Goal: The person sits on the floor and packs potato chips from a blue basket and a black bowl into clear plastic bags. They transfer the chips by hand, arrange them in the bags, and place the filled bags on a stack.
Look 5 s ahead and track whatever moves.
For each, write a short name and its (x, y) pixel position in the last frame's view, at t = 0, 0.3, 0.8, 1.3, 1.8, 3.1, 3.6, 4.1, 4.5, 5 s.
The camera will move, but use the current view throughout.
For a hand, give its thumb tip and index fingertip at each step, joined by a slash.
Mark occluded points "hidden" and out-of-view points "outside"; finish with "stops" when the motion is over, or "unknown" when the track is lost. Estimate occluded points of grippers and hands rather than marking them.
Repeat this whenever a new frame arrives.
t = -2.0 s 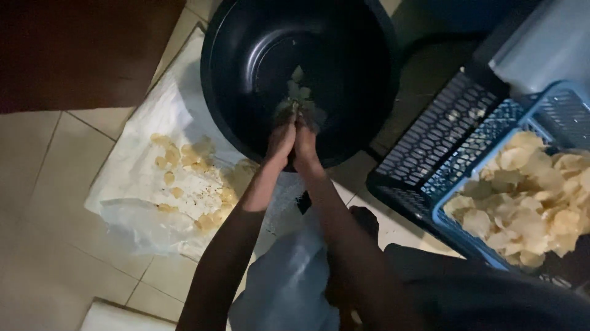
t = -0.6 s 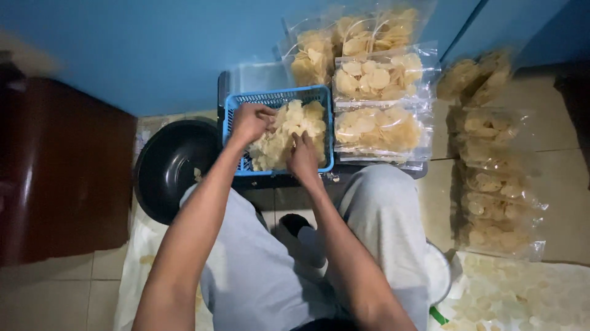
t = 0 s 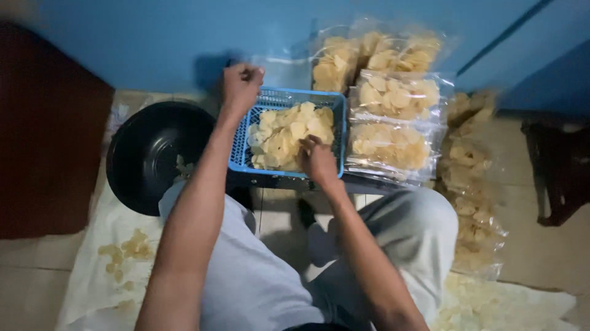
clear plastic zip bag: (279, 75) (279, 75) (265, 78) (251, 47) (282, 66) (329, 103) (314, 88) (305, 84) (264, 67) (288, 68)
left hand: (261, 69)/(262, 76) (214, 36)/(224, 35) (163, 38)/(174, 40) (154, 48)/(160, 50) (255, 59)/(257, 55) (284, 105)/(280, 90) (252, 72)/(246, 62) (237, 63)/(229, 48) (318, 98)/(311, 76) (320, 97)/(316, 76)
right hand: (302, 151)/(299, 141) (291, 100)/(303, 108) (283, 83)/(274, 66) (268, 40)/(266, 36) (325, 80)/(328, 81) (386, 71)/(382, 78) (373, 73)/(369, 74) (373, 73)/(368, 72) (322, 92)/(316, 84) (330, 97)/(323, 89)

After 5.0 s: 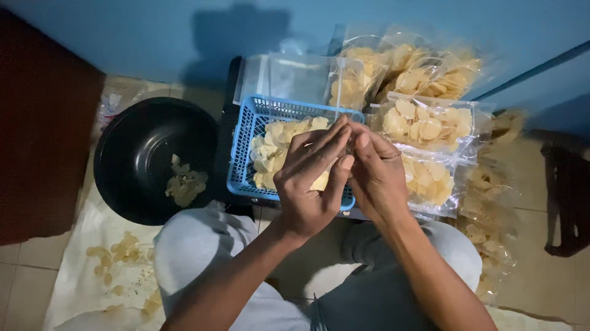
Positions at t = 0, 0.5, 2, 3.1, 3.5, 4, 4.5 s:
clear plastic zip bag: (309, 97) (317, 97) (320, 99) (309, 107) (295, 102) (303, 82) (347, 116)
left hand: (353, 155)/(351, 131) (347, 154)/(348, 130) (339, 148)/(345, 126) (338, 128)/(329, 155) (326, 126)/(329, 144) (340, 132)/(335, 143) (364, 156)/(351, 167)
right hand: (358, 137)/(348, 125) (353, 141)/(351, 126) (351, 138)/(347, 124) (352, 130)/(356, 133) (347, 124)/(354, 113) (348, 135)/(341, 125) (362, 112)/(354, 85)

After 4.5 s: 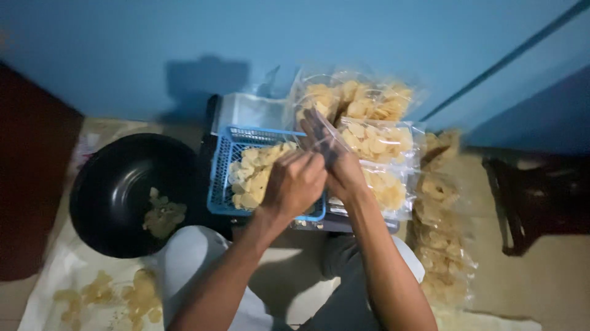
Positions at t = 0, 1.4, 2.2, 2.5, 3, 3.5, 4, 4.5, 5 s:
clear plastic zip bag: (309, 133) (295, 159) (302, 143) (309, 146) (314, 145) (291, 145) (286, 136) (294, 159) (291, 156)
left hand: (325, 164)/(315, 173) (292, 215)/(322, 149) (332, 193)/(345, 179) (325, 186)/(341, 178) (326, 176)/(340, 164) (298, 163)/(301, 116) (297, 141)/(308, 126) (300, 203)/(317, 130) (306, 171)/(313, 130)
right hand: (320, 130)/(313, 111) (290, 190)/(286, 181) (321, 164)/(318, 140) (308, 167)/(303, 147) (297, 172)/(287, 159) (309, 164)/(310, 144) (319, 148)/(313, 152) (312, 176)/(303, 175) (313, 164)/(311, 162)

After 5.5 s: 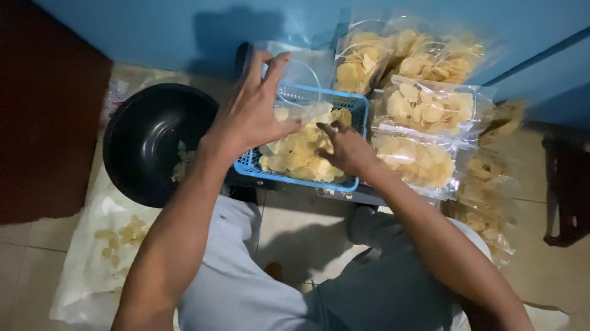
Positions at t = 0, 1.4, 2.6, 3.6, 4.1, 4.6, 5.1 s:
clear plastic zip bag: (290, 97) (295, 120) (296, 117) (304, 121) (301, 120) (298, 114) (294, 106)
small handful of potato chips: hidden hidden (333, 137) (342, 95) hidden hidden hidden
left hand: (300, 122)/(290, 59) (290, 143)/(296, 85) (295, 139)/(294, 85) (298, 145)/(299, 92) (300, 145)/(300, 89) (300, 130)/(285, 77) (293, 127)/(279, 77)
right hand: (318, 152)/(319, 124) (329, 141)/(340, 135) (330, 155)/(330, 138) (335, 111)/(345, 78) (343, 105)/(332, 83) (311, 155)/(315, 130) (304, 151)/(320, 134)

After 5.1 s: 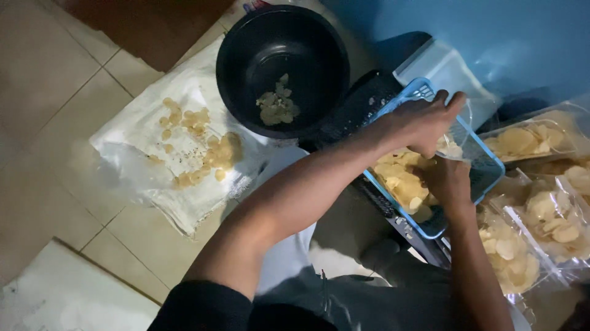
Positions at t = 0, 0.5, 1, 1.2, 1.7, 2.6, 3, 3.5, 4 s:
clear plastic zip bag: (447, 133) (454, 138) (467, 146) (469, 152) (464, 142) (456, 148) (454, 148) (475, 160) (470, 162)
handful of potato chips: (431, 168) (530, 134) (523, 159) (536, 168) hidden hidden hidden hidden hidden
handful of potato chips: hidden hidden hidden hidden hidden (438, 176) (529, 183) (517, 174) (526, 165)
left hand: (426, 148)/(460, 98) (426, 149)/(473, 99) (444, 163)/(497, 117) (444, 165)/(497, 121) (450, 162)/(500, 105) (436, 159)/(497, 112) (433, 161)/(491, 114) (457, 178)/(513, 123) (452, 181)/(497, 132)
right hand: (410, 173)/(433, 168) (522, 147)/(514, 151) (516, 174)/(529, 159) (529, 184)/(540, 152) (543, 171)/(535, 159) (433, 184)/(438, 184) (534, 190)/(535, 193) (529, 176)/(531, 170) (516, 170)/(544, 165)

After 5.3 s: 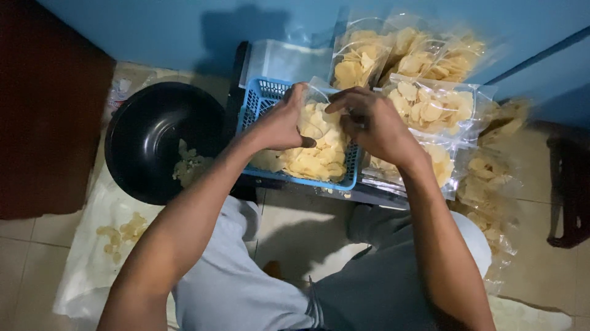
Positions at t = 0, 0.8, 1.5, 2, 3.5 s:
clear plastic zip bag: (309, 120) (301, 100) (283, 112) (307, 120) (314, 117)
left hand: (315, 145)/(308, 90) (313, 120)/(290, 65) (299, 111)/(269, 68) (305, 145)/(301, 89) (310, 143)/(314, 79)
right hand: (340, 122)/(334, 111) (356, 89)/(356, 93) (340, 122)/(340, 109) (337, 116)/(340, 123) (371, 77)/(364, 74)

